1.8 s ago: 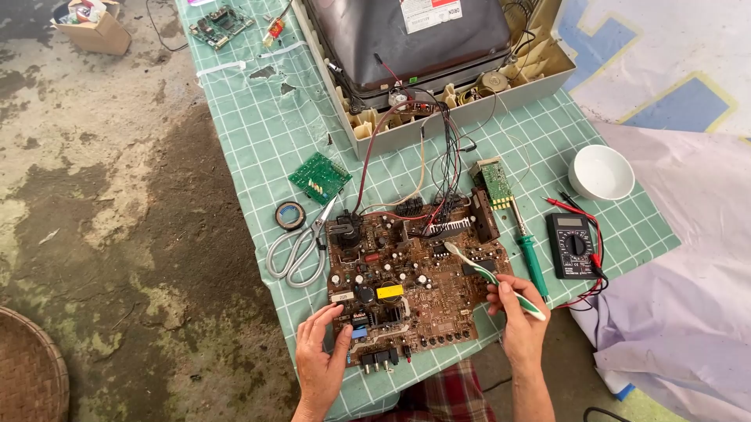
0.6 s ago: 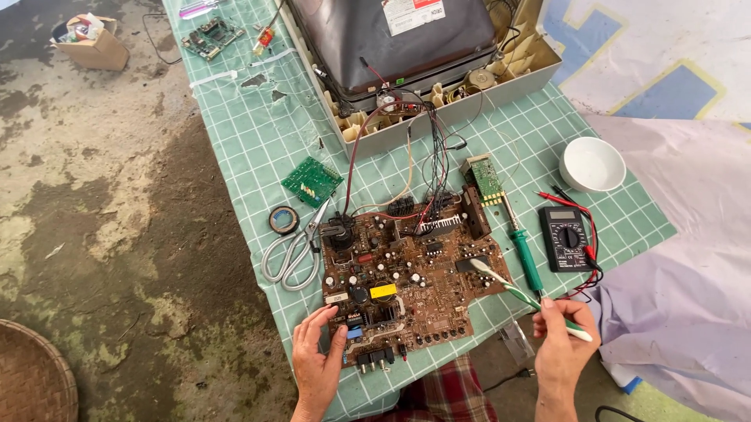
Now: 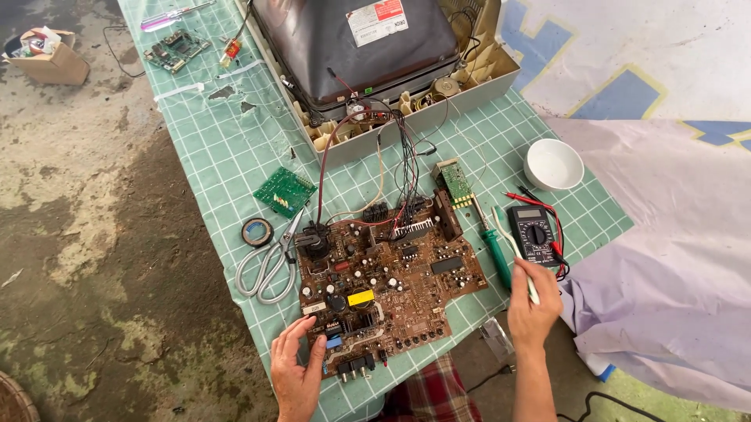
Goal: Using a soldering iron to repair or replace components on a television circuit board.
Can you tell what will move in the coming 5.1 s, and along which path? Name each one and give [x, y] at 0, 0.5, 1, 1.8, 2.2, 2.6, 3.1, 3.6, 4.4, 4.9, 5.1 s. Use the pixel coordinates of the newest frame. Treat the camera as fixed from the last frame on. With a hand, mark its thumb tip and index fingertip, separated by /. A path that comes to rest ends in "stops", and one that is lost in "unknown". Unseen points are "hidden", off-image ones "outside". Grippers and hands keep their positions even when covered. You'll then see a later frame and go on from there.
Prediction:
green and white toothbrush: [514, 252] [510, 234] [506, 235] stops
green-handled soldering iron: [493, 244] [492, 243] [511, 259] [394, 352] [452, 341] [514, 276] [493, 261] [485, 270] [486, 263] [474, 261] [473, 265]
left hand: [322, 338]/[313, 319] [321, 337]/[313, 318] [321, 336]/[313, 318] [354, 353]/[370, 346] [415, 350]/[428, 339] [346, 382]/[348, 367] [309, 351]/[302, 333] [313, 337]/[308, 322] stops
right hand: [518, 268]/[515, 261] [494, 263]/[509, 251] [519, 285]/[522, 280] [463, 382]/[481, 363] [455, 338]/[441, 330] [523, 267]/[507, 271] [496, 250]/[489, 256] [488, 263]/[484, 263] [488, 255]/[484, 259] [476, 254]/[473, 253] [475, 262]/[472, 256]

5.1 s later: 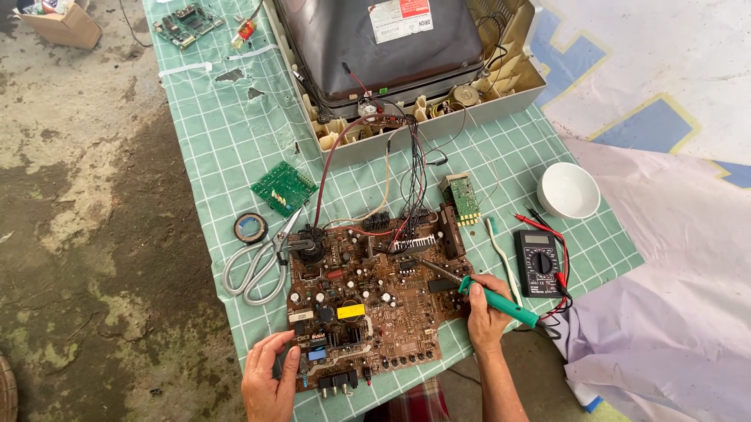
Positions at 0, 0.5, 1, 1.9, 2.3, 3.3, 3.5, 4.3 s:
green-handled soldering iron: [474, 290] [462, 301] [456, 308] [451, 312] [444, 314] [447, 312] [455, 310] [471, 285]
right hand: [476, 286]/[473, 278] [458, 298]/[457, 288] [449, 307]/[452, 297] [443, 312]/[448, 298] [435, 314]/[442, 300] [440, 315]/[445, 299] [446, 308]/[450, 299] [472, 280]/[468, 279]

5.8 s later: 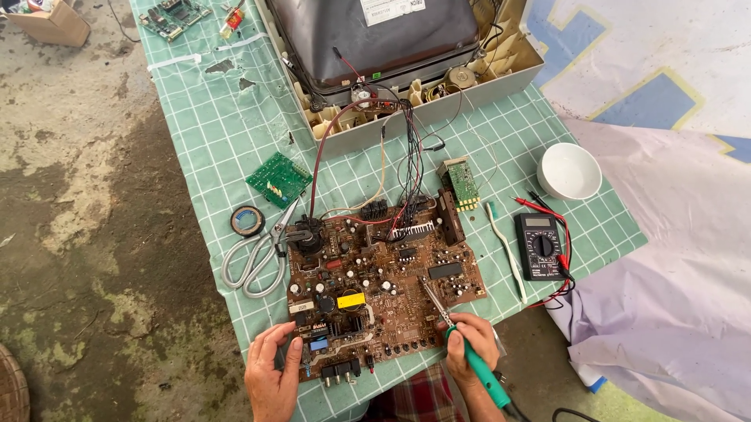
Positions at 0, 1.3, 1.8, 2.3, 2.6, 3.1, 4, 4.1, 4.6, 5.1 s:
green-handled soldering iron: [458, 340] [493, 324] [493, 329] [473, 317] [462, 316] [462, 316] [455, 315] [454, 316] [460, 317] [453, 326]
right hand: [456, 333]/[457, 326] [493, 309]/[493, 310] [494, 314]/[493, 315] [473, 304]/[472, 304] [461, 303]/[458, 305] [460, 304]/[458, 305] [454, 305]/[453, 304] [454, 304]/[454, 304] [459, 304]/[456, 307] [451, 317]/[445, 317]

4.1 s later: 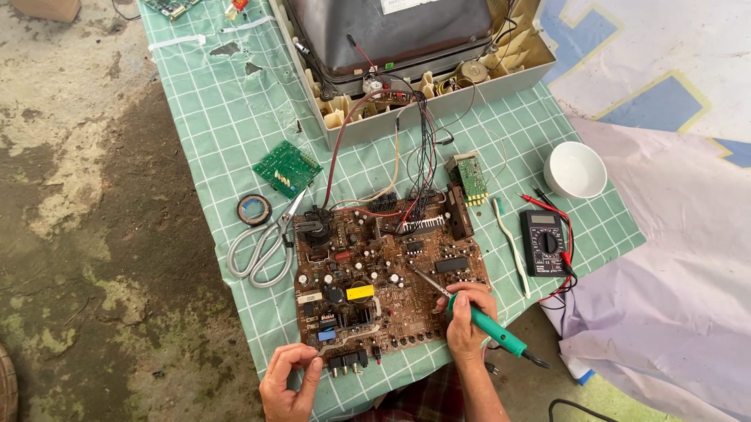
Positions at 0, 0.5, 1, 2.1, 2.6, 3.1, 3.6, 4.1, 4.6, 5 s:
green-handled soldering iron: [461, 308] [467, 309] [460, 319] [473, 315] [477, 314] [463, 328] [467, 320] [437, 317] [433, 322] [425, 326]
right hand: [462, 296]/[461, 297] [467, 296]/[464, 299] [459, 310]/[451, 310] [476, 302]/[473, 306] [479, 298]/[475, 303] [464, 313]/[461, 316] [469, 306]/[466, 309] [434, 307]/[431, 306] [429, 312]/[425, 312] [415, 316]/[417, 313]

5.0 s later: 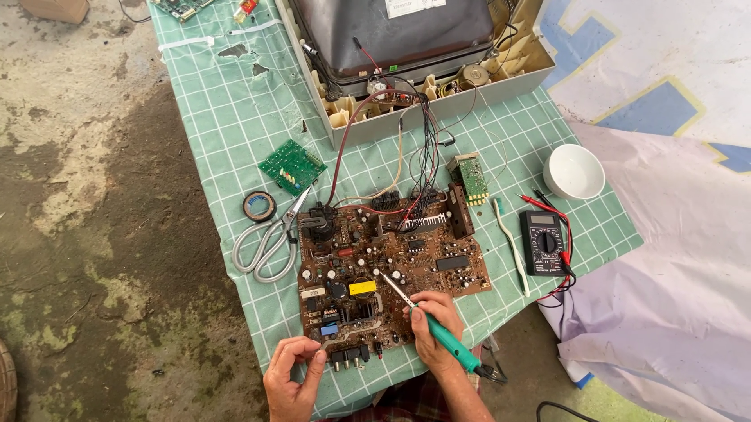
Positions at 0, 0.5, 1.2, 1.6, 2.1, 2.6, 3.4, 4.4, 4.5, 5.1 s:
green-handled soldering iron: [426, 320] [421, 334] [418, 333] [409, 332] [417, 332] [417, 333] [413, 330] [437, 296] [440, 296] [435, 306]
right hand: [416, 311]/[418, 308] [412, 322]/[415, 320] [409, 324]/[412, 321] [399, 327]/[405, 321] [408, 323]/[412, 321] [408, 323]/[412, 320] [406, 322]/[410, 318] [433, 290]/[434, 284] [437, 291]/[436, 284] [430, 300]/[430, 293]

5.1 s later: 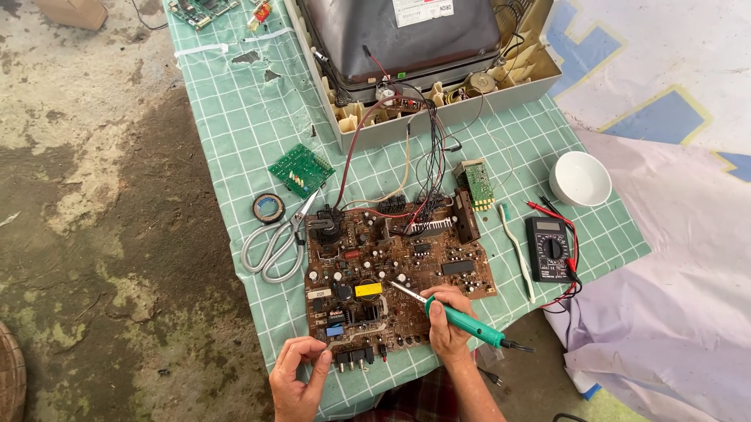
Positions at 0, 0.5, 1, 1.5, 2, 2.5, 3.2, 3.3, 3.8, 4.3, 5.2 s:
green-handled soldering iron: [440, 309] [434, 313] [465, 318] [468, 321] [474, 318] [473, 320] [462, 319] [459, 317] [460, 315] stops
right hand: [435, 303]/[436, 296] [426, 307]/[427, 301] [466, 307]/[460, 308] [470, 309]/[465, 310] [473, 306]/[468, 309] [475, 307]/[469, 310] [463, 309]/[460, 306] [459, 309]/[457, 304] [459, 306]/[457, 303] [458, 306]/[457, 302] [465, 305]/[462, 303]

